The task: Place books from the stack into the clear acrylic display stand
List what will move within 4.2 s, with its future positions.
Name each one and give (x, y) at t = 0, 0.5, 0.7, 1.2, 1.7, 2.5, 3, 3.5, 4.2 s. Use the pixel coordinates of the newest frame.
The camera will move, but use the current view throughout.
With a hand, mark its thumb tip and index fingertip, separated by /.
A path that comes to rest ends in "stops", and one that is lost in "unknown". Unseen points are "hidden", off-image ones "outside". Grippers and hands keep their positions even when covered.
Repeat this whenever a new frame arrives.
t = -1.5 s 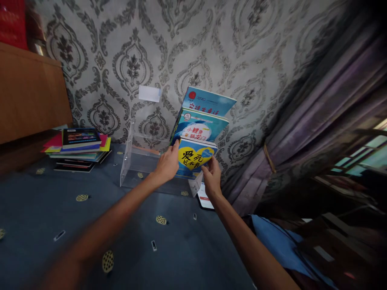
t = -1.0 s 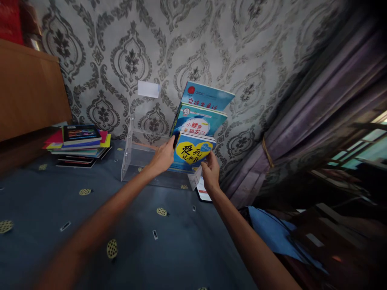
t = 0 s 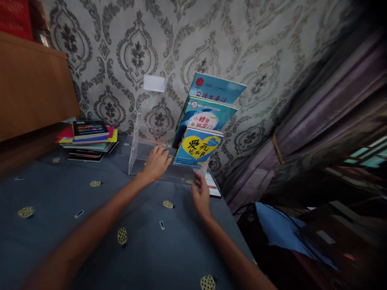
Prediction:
right hand: (192, 184)/(193, 173) (202, 162)/(208, 152) (202, 163)/(209, 152) (202, 163)/(209, 150) (205, 162)/(208, 147) (204, 164)/(211, 151) (173, 198)/(168, 189) (162, 208)/(152, 201) (160, 204)/(153, 203)

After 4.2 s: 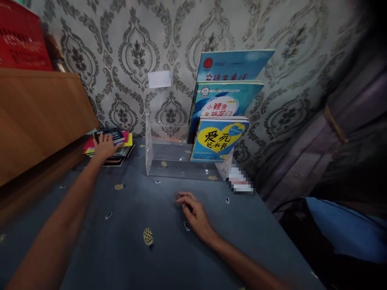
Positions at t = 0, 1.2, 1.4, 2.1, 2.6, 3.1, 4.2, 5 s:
dark blue book with Earth cover: (109, 137) (106, 166) (113, 176) (122, 198) (138, 223) (141, 241) (193, 230) (190, 225)
left hand: (120, 142)/(112, 136) (104, 179)/(112, 169) (107, 194)/(117, 184) (123, 189)/(121, 180) (140, 212)/(140, 196) (140, 213)/(140, 197) (181, 203)/(185, 192) (180, 201)/(181, 188)
right hand: (182, 205)/(175, 205) (181, 209)/(173, 208) (182, 209)/(173, 208) (182, 207)/(173, 207) (183, 213)/(174, 213) (175, 277)/(170, 282) (190, 208)/(186, 194) (193, 204)/(190, 191)

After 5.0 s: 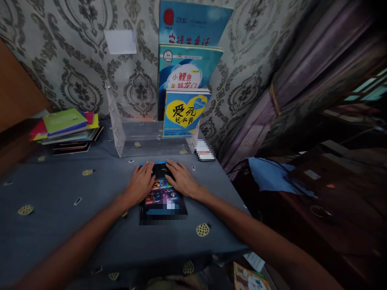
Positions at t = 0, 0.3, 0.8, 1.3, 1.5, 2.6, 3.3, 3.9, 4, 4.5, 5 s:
dark blue book with Earth cover: (162, 192) (159, 183) (159, 182) (160, 183) (160, 182) (142, 182) (143, 182) (140, 185) (140, 186) (149, 180) (152, 178)
left hand: (153, 175)/(155, 164) (152, 168)/(154, 159) (152, 169)/(154, 162) (175, 188)/(176, 177) (179, 195)/(179, 183) (166, 184)/(163, 177) (166, 181)/(162, 181) (145, 179)/(146, 172) (137, 179)/(138, 171) (146, 187)/(138, 182) (165, 202)/(164, 190)
right hand: (166, 176)/(164, 165) (164, 169)/(163, 159) (170, 166)/(163, 161) (170, 164)/(163, 159) (170, 165)/(164, 160) (170, 165)/(167, 171) (172, 164)/(164, 167) (161, 181)/(163, 180) (160, 183)/(162, 179) (161, 164)/(157, 160) (162, 163)/(157, 159)

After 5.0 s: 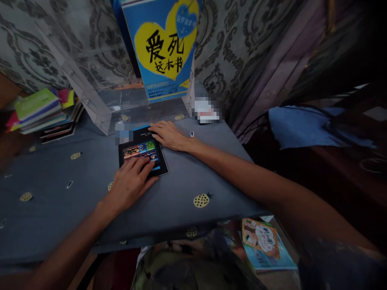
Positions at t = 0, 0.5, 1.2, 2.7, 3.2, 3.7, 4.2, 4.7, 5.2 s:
dark blue book with Earth cover: (141, 153) (141, 154) (141, 155) (141, 156) (142, 154) (149, 188) (150, 213) (151, 215) (132, 158)
left hand: (157, 176)/(155, 163) (155, 176)/(156, 167) (153, 175)/(157, 166) (127, 175)/(132, 167) (128, 147)/(128, 138) (133, 179)/(135, 163) (135, 198)/(139, 179) (134, 197)/(138, 179) (113, 161)/(123, 156)
right hand: (152, 134)/(147, 131) (164, 155)/(154, 156) (166, 159)/(157, 163) (152, 158)/(144, 149) (151, 139)/(146, 132) (163, 172)/(155, 160) (179, 235)/(160, 199) (177, 234)/(165, 214) (158, 153)/(162, 162)

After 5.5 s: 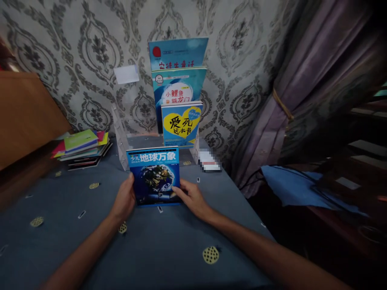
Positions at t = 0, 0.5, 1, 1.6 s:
dark blue book with Earth cover: (155, 176) (159, 190) (162, 197) (161, 198)
left hand: (133, 170)/(146, 170) (148, 180)/(146, 175) (146, 185)/(147, 181) (149, 181)/(151, 176)
right hand: (170, 186)/(171, 190) (172, 192)/(173, 176) (175, 193)/(173, 179) (167, 185)/(168, 176)

